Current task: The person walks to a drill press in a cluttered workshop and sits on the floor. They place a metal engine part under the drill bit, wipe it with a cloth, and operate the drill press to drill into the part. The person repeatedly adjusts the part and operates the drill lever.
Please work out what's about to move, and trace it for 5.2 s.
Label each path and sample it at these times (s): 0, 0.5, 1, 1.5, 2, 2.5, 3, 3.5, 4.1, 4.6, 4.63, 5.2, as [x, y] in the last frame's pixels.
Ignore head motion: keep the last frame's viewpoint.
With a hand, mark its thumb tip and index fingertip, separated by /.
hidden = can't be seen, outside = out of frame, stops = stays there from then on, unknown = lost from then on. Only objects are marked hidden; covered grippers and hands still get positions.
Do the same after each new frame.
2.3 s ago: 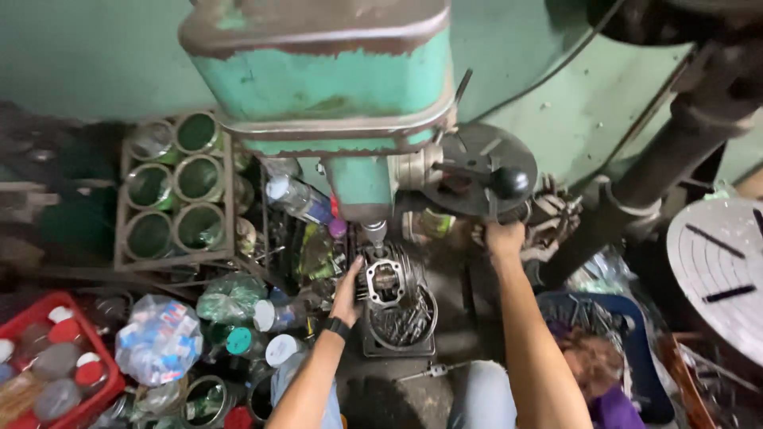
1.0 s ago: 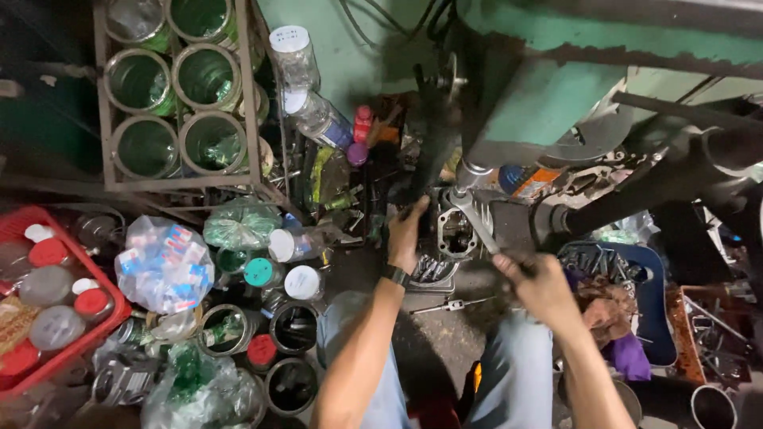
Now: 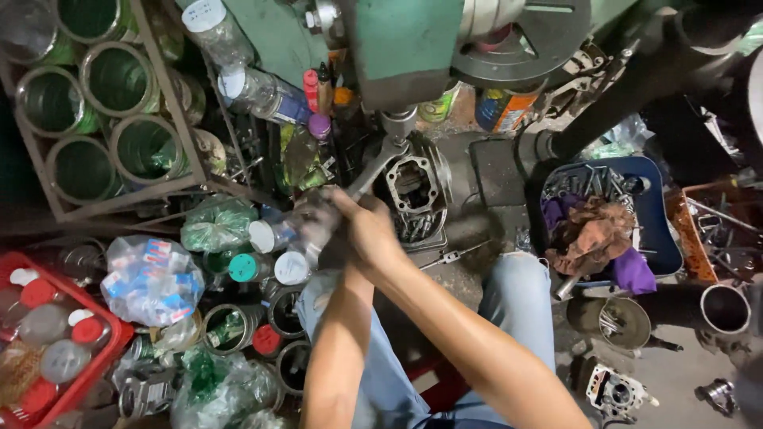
steel combination wrench: [355, 191] [453, 142] [536, 182] [487, 216] [455, 222] [434, 194] [486, 131] [509, 105] [495, 209] [432, 201] [455, 207] [465, 132]
left hand: [381, 193]/[365, 179] [379, 184]/[379, 176] [384, 166]/[383, 159] [378, 166]/[381, 167] [378, 169]/[381, 168] [376, 165]/[381, 168] [379, 172]/[382, 175] [387, 164]/[391, 162] [386, 170]/[390, 171] [382, 173]/[389, 174] [382, 174]/[389, 175] [391, 175]/[394, 177]
right hand: [347, 197]/[341, 196] [487, 106]/[477, 110] [549, 166]/[529, 170] [496, 206]/[478, 209] [455, 215]/[446, 208] [451, 201]/[444, 189] [483, 110]/[470, 112] [451, 66]/[446, 69] [507, 192]/[494, 185] [450, 196]/[444, 190] [458, 191]/[446, 188] [483, 104]/[477, 107]

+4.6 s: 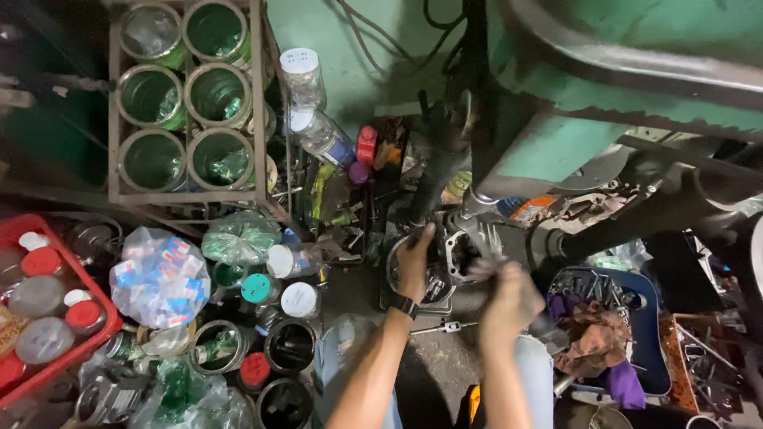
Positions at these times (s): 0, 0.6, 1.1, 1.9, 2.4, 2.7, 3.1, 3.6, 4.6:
finned metal cylinder head: [469, 250] [469, 250] [469, 250] [442, 266] [432, 274] [432, 275] [419, 268] [405, 262] [442, 266]
steel combination wrench: [507, 276] [512, 208] [667, 238] [604, 185] stops
left hand: [431, 227]/[434, 229] [439, 230]/[439, 231] [442, 226]/[442, 228] [428, 118]/[438, 95] [400, 146]/[397, 133] [397, 133]/[397, 124] [464, 262]/[460, 252] [530, 178]/[531, 159] [374, 243]/[392, 233]
right hand: [511, 263]/[497, 257] [535, 188]/[528, 189] [650, 207]/[648, 195] [450, 270]/[465, 218] [441, 270]/[445, 224] [441, 271]/[448, 223] [432, 265]/[441, 221] [434, 264]/[434, 241] [450, 265]/[459, 228]

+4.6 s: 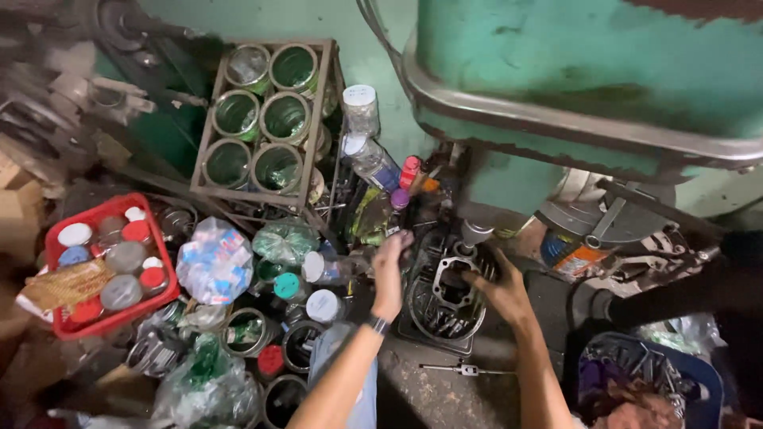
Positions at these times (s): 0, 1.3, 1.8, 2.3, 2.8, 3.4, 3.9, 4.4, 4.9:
finned metal cylinder head: [460, 278] [458, 284] [454, 284] [450, 288] [456, 281] [450, 284] [444, 281] [444, 280] [424, 269]
left hand: [396, 240]/[416, 237] [425, 241]/[450, 247] [421, 242]/[439, 243] [423, 244]/[441, 246] [417, 245]/[434, 241] [413, 246]/[430, 241] [418, 240]/[435, 245] [414, 243]/[424, 243] [574, 222]/[572, 198]
right hand: [465, 275]/[481, 243] [466, 275]/[481, 245] [465, 274]/[482, 242] [463, 275]/[481, 244] [464, 273]/[475, 246] [461, 271]/[478, 241] [460, 270]/[475, 241] [460, 270]/[475, 240] [455, 277]/[464, 249]

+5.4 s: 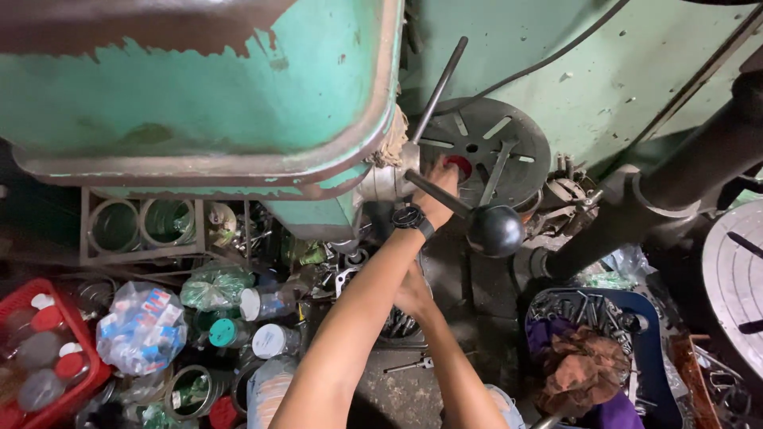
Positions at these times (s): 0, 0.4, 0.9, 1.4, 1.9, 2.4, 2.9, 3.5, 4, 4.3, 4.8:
finned metal cylinder head: [349, 281] [350, 279] [352, 279] [349, 278] [354, 273] [397, 277] stops
left hand: [452, 185]/[452, 173] [453, 192]/[450, 180] [455, 190]/[455, 183] [452, 189]/[454, 186] [442, 224]/[455, 208] [325, 259]/[342, 253] [349, 249]/[374, 241] [352, 251]/[371, 246] [352, 249]/[374, 245] [352, 251]/[370, 241] [353, 248]/[376, 244]
right hand: [374, 278]/[383, 252] [375, 279]/[383, 253] [377, 275]/[384, 252] [376, 277]/[386, 248] [398, 256]/[393, 234] [402, 271]/[409, 239] stops

